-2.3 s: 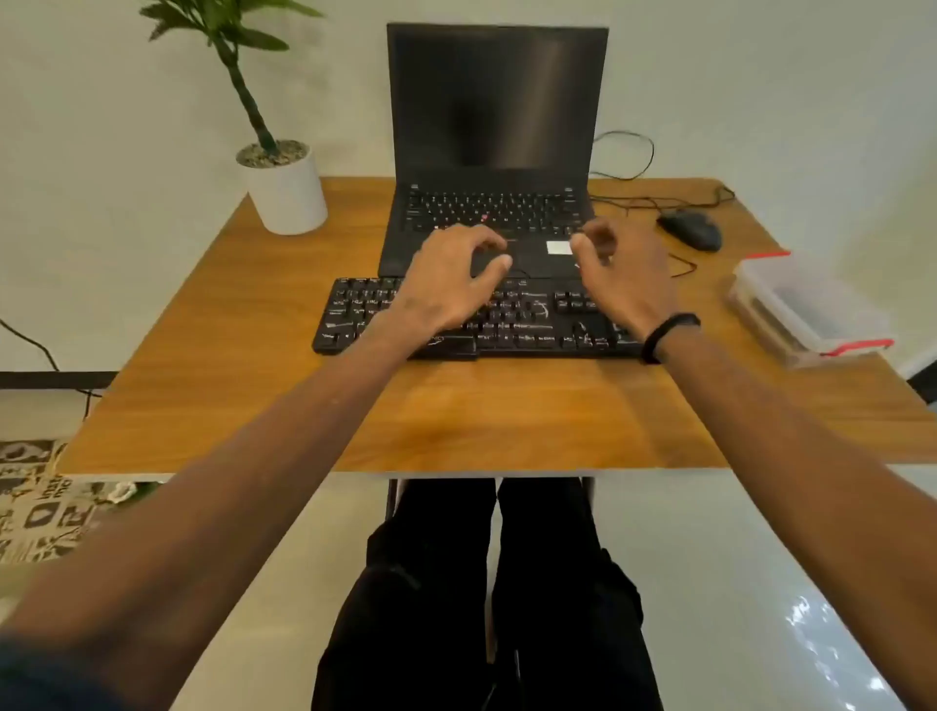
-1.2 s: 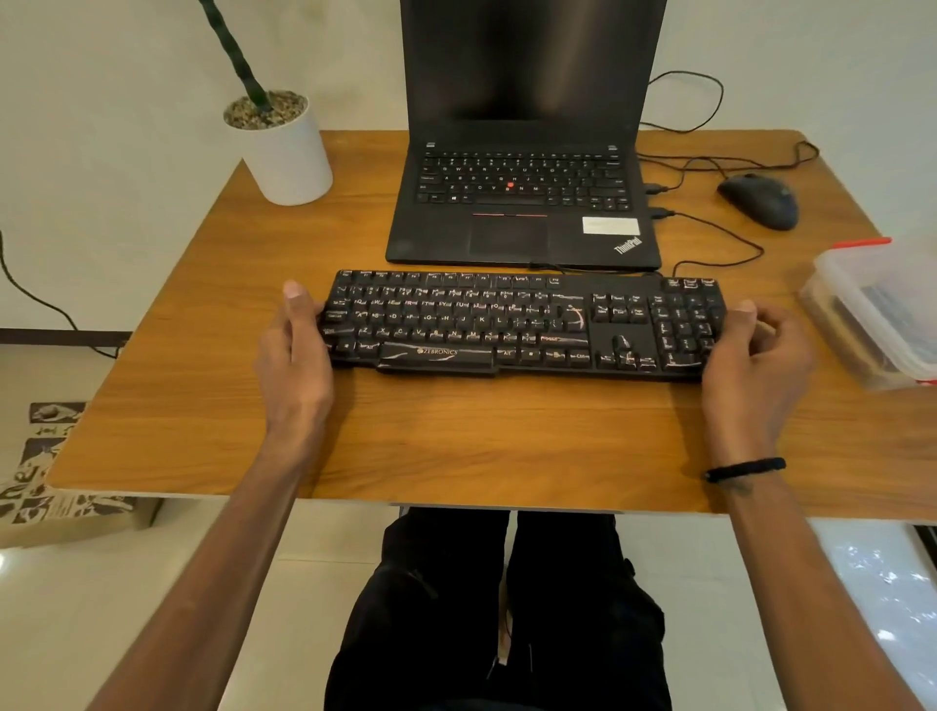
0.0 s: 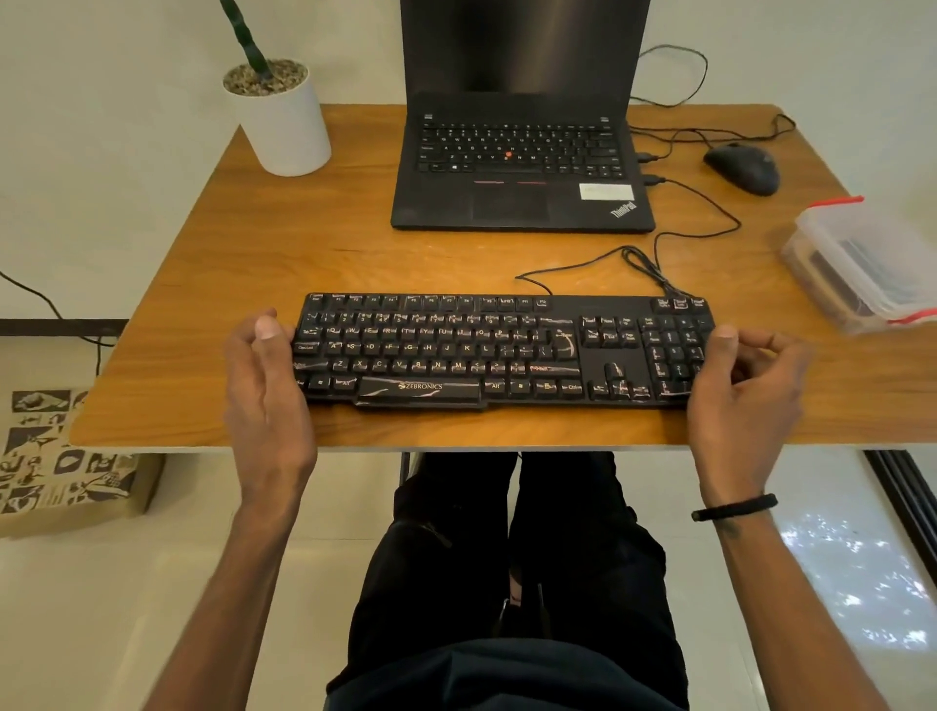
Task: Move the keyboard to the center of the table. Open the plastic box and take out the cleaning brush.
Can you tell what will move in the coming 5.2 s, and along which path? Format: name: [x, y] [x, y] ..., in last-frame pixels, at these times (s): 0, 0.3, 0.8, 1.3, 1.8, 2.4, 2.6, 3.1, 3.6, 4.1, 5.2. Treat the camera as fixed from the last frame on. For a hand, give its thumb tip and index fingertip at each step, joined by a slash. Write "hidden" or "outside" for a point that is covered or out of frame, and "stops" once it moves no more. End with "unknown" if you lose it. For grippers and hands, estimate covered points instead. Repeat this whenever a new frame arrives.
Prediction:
clear plastic box with red latches: [870, 274] [870, 274] [870, 274] [859, 293] [835, 345] [836, 346] [836, 346] [852, 339] stops
clear plastic lid: [880, 258] [880, 258] [880, 258] [875, 275] [845, 332] [843, 335] [842, 333] [864, 329] outside [861, 219] [817, 225]
black retractable cleaning brush: hidden hidden [903, 267] [882, 282] [851, 341] stops
left hand: [248, 323]/[269, 305] [357, 284]/[350, 263] [842, 219]/[825, 198] [848, 186]/[821, 221] [817, 253]/[800, 283] [803, 248]/[790, 283] [802, 243]/[788, 253] [832, 245]/[796, 282] [868, 139]/[822, 211] [800, 149]/[790, 199] [788, 206]/[775, 191]
right hand: [732, 323]/[749, 328] [749, 328]/[764, 331] outside outside outside outside outside outside outside outside [864, 218]/[881, 204]

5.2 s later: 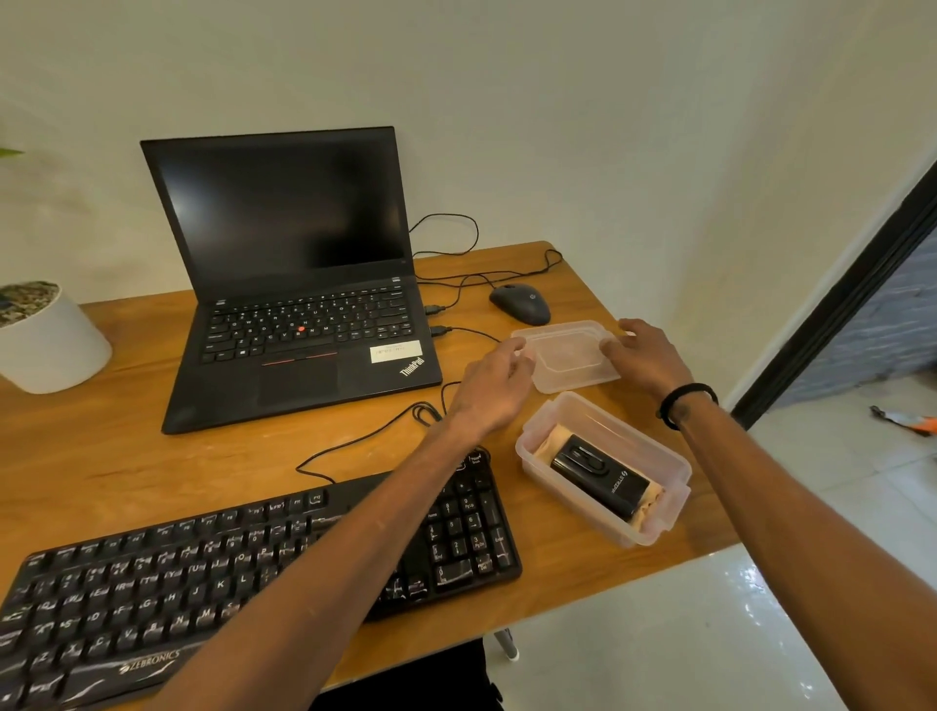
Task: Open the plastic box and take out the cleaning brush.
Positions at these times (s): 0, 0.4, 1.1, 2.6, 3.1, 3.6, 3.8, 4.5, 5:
black retractable cleaning brush: [600, 476] [600, 476] [600, 476] [515, 441] [405, 515] [368, 580] [366, 587] [328, 593] [341, 608]
left hand: [527, 352]/[524, 334] [539, 367]/[531, 397] [545, 370]/[545, 372] [499, 417]/[496, 376] [399, 478]/[390, 429] [356, 566]/[364, 524] [353, 575]/[361, 533] [306, 580]/[329, 533] [323, 593]/[340, 544]
right hand: [603, 341]/[619, 323] [606, 343]/[621, 326] [634, 351]/[652, 338] [492, 470]/[531, 404] [413, 524]/[436, 479] [375, 593]/[394, 538] [370, 605]/[395, 540] [333, 612]/[363, 547] [337, 623]/[380, 547]

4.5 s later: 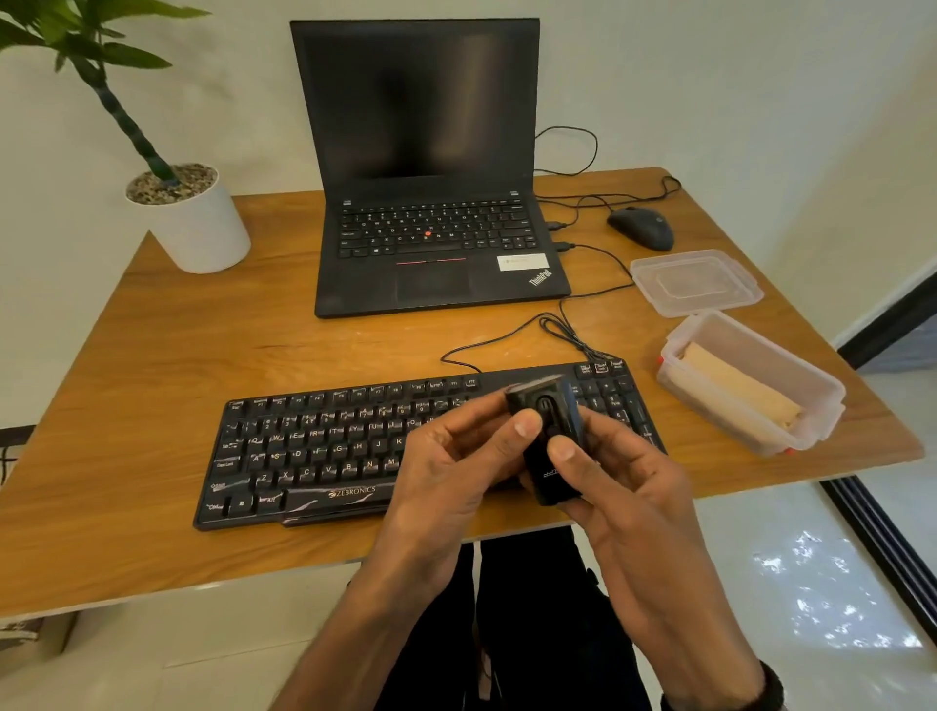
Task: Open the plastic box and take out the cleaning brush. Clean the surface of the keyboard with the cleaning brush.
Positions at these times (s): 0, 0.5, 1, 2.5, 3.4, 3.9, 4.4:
black retractable cleaning brush: [550, 438] [565, 451] [585, 460] [693, 334] [644, 321] stops
left hand: [528, 426]/[532, 395] [543, 439]/[545, 404] [558, 449]/[563, 419] [540, 493]/[518, 462] [538, 486]/[524, 463] stops
right hand: [560, 452]/[557, 412] [573, 459]/[573, 415] [577, 443]/[571, 432] [685, 331]/[735, 302] [616, 330]/[659, 284] stops

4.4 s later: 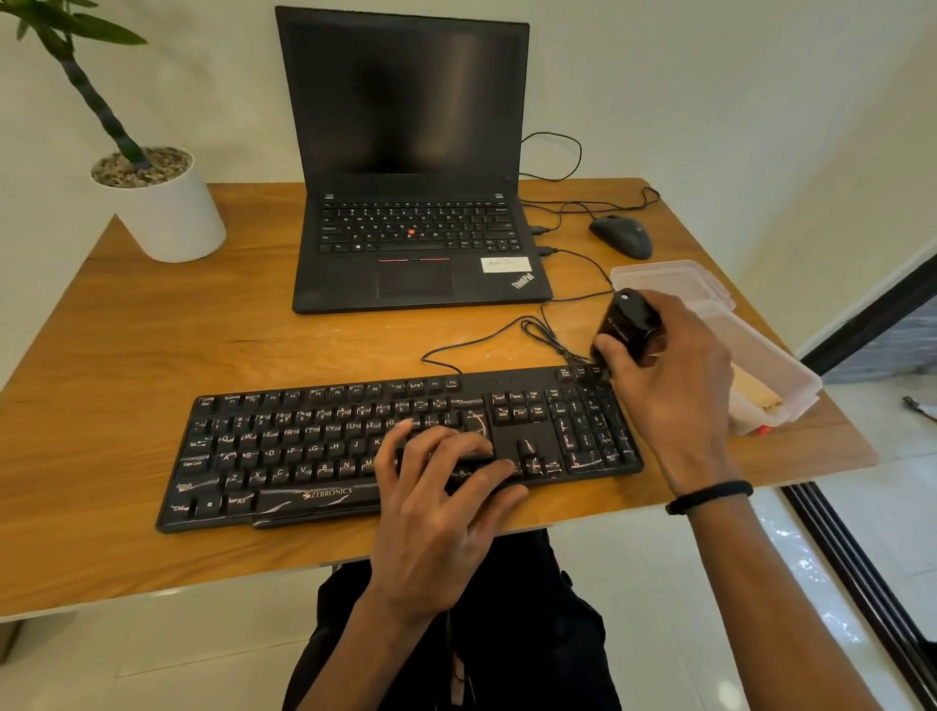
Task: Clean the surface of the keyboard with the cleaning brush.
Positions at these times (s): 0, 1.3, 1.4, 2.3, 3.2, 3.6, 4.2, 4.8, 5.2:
black retractable cleaning brush: [625, 328] [584, 335] [618, 325] [674, 433] [634, 348] [656, 434] [636, 401] [639, 391] [676, 428]
left hand: [519, 488]/[500, 464] [517, 485]/[499, 463] [516, 486]/[499, 463] [555, 481]/[528, 447] [553, 483]/[527, 446] stops
right hand: [596, 338]/[635, 296] [570, 329]/[615, 278] [600, 319]/[655, 269] [649, 430]/[663, 373] [611, 352]/[643, 290] [647, 442]/[650, 375] [618, 403]/[641, 349] [619, 391]/[664, 343] [650, 434]/[706, 385]

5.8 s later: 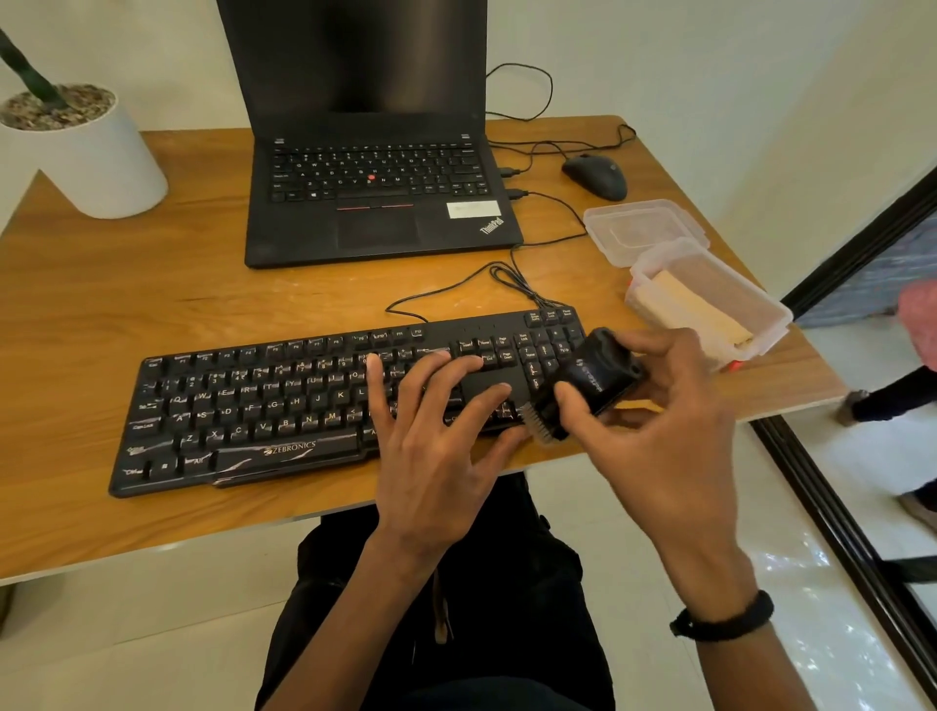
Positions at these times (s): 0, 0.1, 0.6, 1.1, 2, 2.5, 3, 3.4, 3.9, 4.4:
black retractable cleaning brush: [584, 383] [581, 377] [564, 373] [577, 331] [550, 292] [578, 359] [559, 354] [533, 285] [573, 358] [569, 342]
left hand: [517, 426]/[491, 387] [519, 426]/[491, 378] [525, 425]/[486, 347] [528, 426]/[486, 347] [465, 434]/[421, 376] [464, 430]/[414, 360] [459, 424]/[406, 352] [477, 419]/[421, 351] [504, 413]/[456, 347] [501, 413]/[452, 347]
right hand: [565, 391]/[619, 340] [561, 385]/[619, 327] [549, 378]/[590, 320] [564, 345]/[603, 279] [544, 318]/[553, 272] [584, 386]/[569, 341] [563, 383]/[538, 342] [523, 302]/[523, 256] [548, 329]/[559, 321] [553, 317]/[569, 310]

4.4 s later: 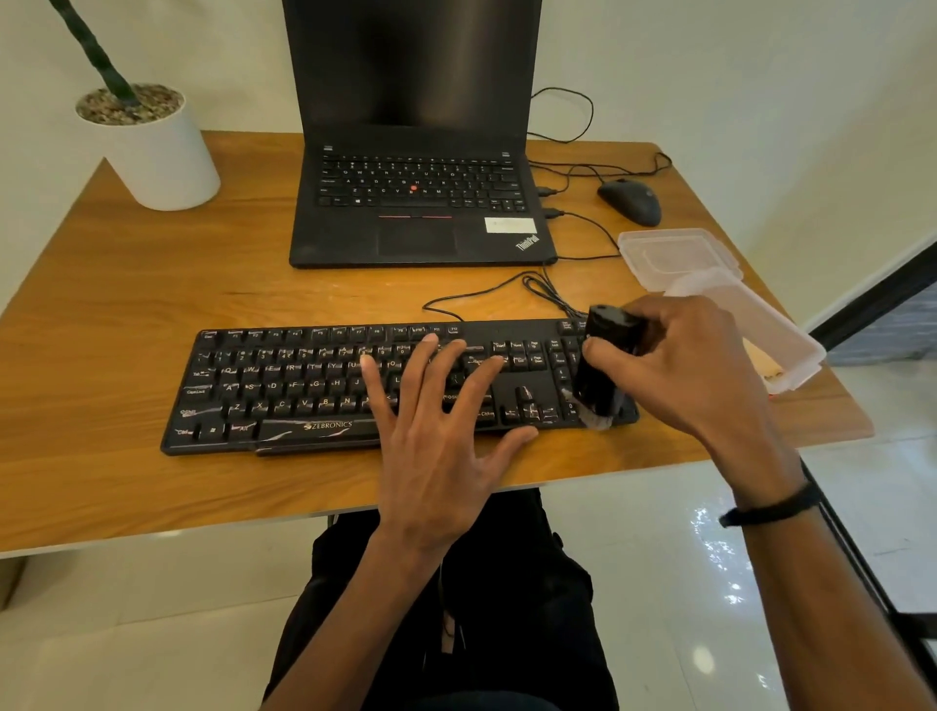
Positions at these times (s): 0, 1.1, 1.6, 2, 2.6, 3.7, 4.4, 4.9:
black retractable cleaning brush: [605, 362] [621, 296] [660, 359] [622, 360] [563, 384] [521, 395] [536, 392] [543, 401]
left hand: [531, 426]/[487, 358] [533, 425]/[487, 358] [530, 426]/[484, 359] [530, 426]/[487, 360] [488, 424]/[444, 358] stops
right hand: [592, 336]/[606, 331] [609, 284]/[628, 268] [649, 336]/[663, 336] [609, 350]/[623, 339] [558, 371]/[570, 351] [507, 390]/[507, 370] [527, 388]/[537, 362] [522, 403]/[546, 371]

